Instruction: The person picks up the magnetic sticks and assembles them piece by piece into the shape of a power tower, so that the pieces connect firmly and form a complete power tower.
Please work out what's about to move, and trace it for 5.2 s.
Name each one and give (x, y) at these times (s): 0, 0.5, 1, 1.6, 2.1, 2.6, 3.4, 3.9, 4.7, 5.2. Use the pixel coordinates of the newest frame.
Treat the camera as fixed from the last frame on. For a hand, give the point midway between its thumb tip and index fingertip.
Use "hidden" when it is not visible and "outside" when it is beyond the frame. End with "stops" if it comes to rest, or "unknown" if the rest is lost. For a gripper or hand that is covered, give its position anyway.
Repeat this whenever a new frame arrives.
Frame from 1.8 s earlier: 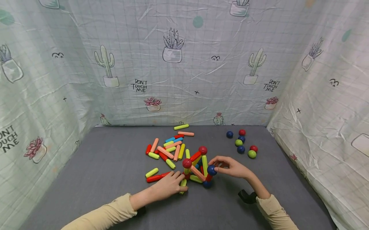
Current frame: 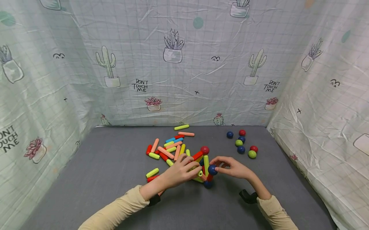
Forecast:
short lime green stick: (199, 172) (197, 167) (198, 162) (197, 162) stops
short lime green stick: (170, 163) (170, 163) (170, 163) (170, 163) (170, 163) (170, 163) (174, 153) (174, 156) (206, 162) (206, 161)
left hand: (199, 172) (199, 169) (201, 166) (192, 162) (184, 158) (166, 160) (171, 155) (173, 153) (207, 161) (206, 159)
right hand: (212, 168) (210, 167) (208, 167) (208, 167) (207, 168) (209, 149) (205, 148) stops

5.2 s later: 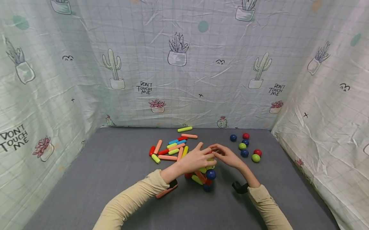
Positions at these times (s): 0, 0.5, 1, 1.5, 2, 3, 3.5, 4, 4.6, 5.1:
short lime green stick: (155, 174) (155, 174) (155, 174) (155, 174) (155, 174) (162, 164) (182, 149) (204, 142) (211, 145) (211, 145)
left hand: (211, 163) (210, 167) (212, 177) (204, 172) (164, 164) (161, 166) (184, 151) (204, 141) (211, 143) (196, 142)

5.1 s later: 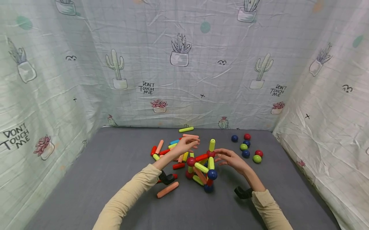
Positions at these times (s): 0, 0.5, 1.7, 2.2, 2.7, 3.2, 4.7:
short red stick: (179, 166) (179, 166) (181, 160) (188, 147) (214, 163) (214, 166) (214, 166)
left hand: (198, 142) (182, 156) (180, 160) (189, 147) (214, 163) (209, 160) (158, 162)

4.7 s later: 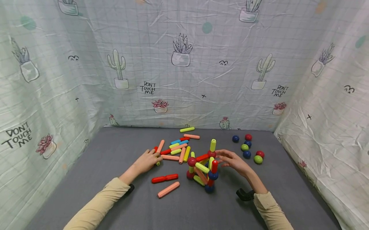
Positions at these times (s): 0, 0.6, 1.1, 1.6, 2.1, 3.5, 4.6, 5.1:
short lime green stick: (158, 162) (164, 158) (187, 148) (192, 153) stops
dark blue magnetic ball: (236, 139) (236, 139) (236, 139) (236, 139) (235, 138) (221, 128) (215, 135) (215, 135)
left hand: (159, 161) (163, 160) (189, 151) (193, 155) (192, 159) stops
right hand: (216, 154) (216, 154) (216, 154) (216, 154) (233, 144) (219, 129) (246, 135) (247, 143)

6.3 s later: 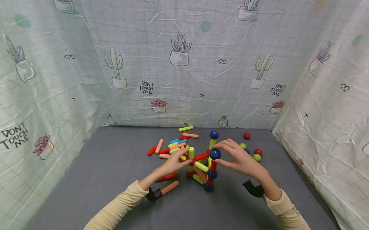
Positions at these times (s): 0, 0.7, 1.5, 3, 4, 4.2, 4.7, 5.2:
dark blue magnetic ball: (247, 151) (247, 151) (243, 153) (193, 144) stops
long salmon pink stick: (169, 188) (169, 188) (169, 188) (169, 188) (169, 189) (173, 184) (185, 172) (199, 157)
left hand: (192, 159) (192, 160) (191, 159) (182, 158) (174, 184) (174, 187) (191, 173) (206, 166)
right hand: (214, 156) (244, 141) (240, 153) (206, 147) (216, 159) (216, 160) (214, 163) (214, 164)

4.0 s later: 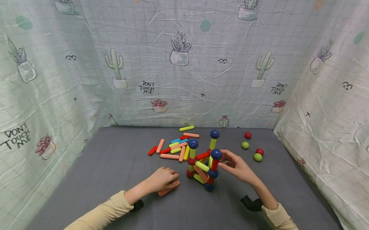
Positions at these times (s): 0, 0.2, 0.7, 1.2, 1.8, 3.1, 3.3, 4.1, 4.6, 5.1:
magnetic stick and ball tower: (203, 165) (203, 165) (203, 165) (203, 165) (203, 165) (212, 162) stops
short lime green stick: (202, 166) (202, 166) (202, 166) (202, 166) (202, 166) (205, 161) (204, 157) hidden hidden hidden
short lime green stick: (210, 162) (210, 162) (210, 162) (210, 162) (210, 162) (219, 165) (217, 162) (212, 163) stops
short lime green stick: (213, 144) (213, 144) (213, 144) (213, 144) (213, 144) (227, 147) (230, 149) (227, 154) stops
short red stick: (214, 165) (214, 165) (214, 165) (214, 165) (214, 165) (213, 165) (209, 160) (203, 159) stops
short lime green stick: (193, 153) (193, 153) (193, 153) (193, 153) hidden (202, 145) (205, 141) hidden hidden hidden
dark blue magnetic ball: (214, 134) (214, 134) (214, 134) (214, 134) (214, 134) (230, 138) (234, 140) (233, 146) stops
dark blue magnetic ball: (216, 154) (216, 154) (216, 154) (216, 154) (216, 154) (218, 155) (213, 151) (206, 150) stops
dark blue magnetic ball: (193, 144) (193, 144) (193, 144) (193, 144) (193, 144) (204, 136) (208, 132) stops
long salmon pink stick: (169, 189) (173, 184) (185, 172) (199, 157) (205, 159) (207, 152) (207, 145) (207, 142) stops
left hand: (174, 184) (174, 187) (191, 173) (206, 166) (199, 150) (195, 149) (197, 146) (196, 140) (205, 148) (205, 148)
right hand: (216, 159) (216, 160) (214, 162) (214, 164) (214, 165) (222, 153) (223, 156) (220, 149) (212, 152) (212, 152)

